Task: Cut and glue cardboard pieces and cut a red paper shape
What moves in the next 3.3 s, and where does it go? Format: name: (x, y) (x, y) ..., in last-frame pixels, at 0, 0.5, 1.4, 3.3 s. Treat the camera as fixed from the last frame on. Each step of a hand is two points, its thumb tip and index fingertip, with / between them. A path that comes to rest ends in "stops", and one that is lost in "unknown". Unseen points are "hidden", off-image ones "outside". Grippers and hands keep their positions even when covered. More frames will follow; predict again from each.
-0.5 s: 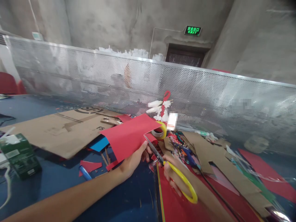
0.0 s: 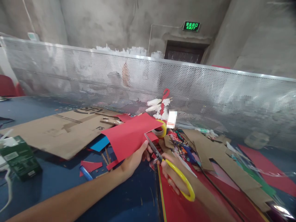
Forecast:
yellow-handled scissors: hidden (173, 167) (198, 179) (207, 203)
small red paper strip: hidden hidden (148, 156) (156, 150)
narrow brown cardboard piece: (163, 146) (163, 146) (163, 146) (170, 155)
left hand: (148, 140)/(150, 152) (144, 137)/(145, 149) (149, 154)/(150, 148) (157, 151)/(156, 141)

